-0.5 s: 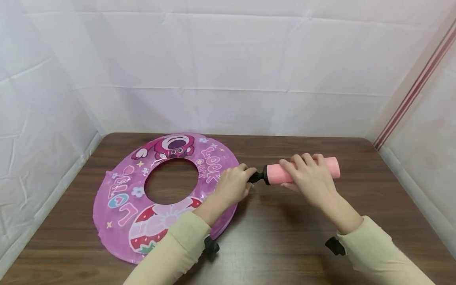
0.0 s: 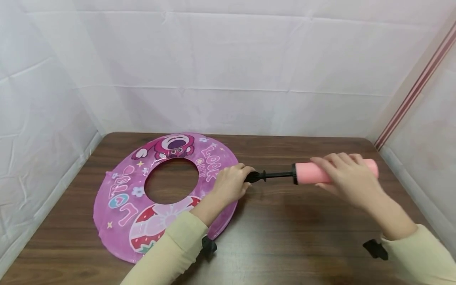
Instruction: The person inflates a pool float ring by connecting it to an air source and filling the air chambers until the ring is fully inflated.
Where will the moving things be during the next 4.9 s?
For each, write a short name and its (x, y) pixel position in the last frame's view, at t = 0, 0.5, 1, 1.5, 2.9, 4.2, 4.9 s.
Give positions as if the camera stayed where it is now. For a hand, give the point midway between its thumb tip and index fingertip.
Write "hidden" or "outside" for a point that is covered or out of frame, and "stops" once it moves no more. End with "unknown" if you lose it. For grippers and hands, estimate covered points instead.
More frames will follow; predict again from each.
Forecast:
pink hand air pump: (311, 173) (300, 172) (290, 172) (338, 168) (334, 167) (337, 167) (288, 170)
right hand: (307, 169) (292, 169) (282, 171) (335, 166) (330, 165) (333, 165) (277, 169)

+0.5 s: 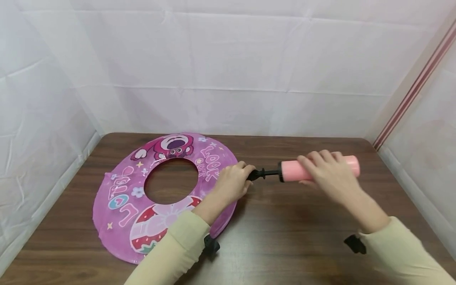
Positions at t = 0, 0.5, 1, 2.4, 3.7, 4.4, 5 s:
pink hand air pump: (299, 170) (290, 170) (337, 166) (334, 165) (336, 165) (287, 169) (337, 167)
right hand: (292, 167) (281, 169) (334, 164) (329, 163) (332, 163) (277, 167) (332, 166)

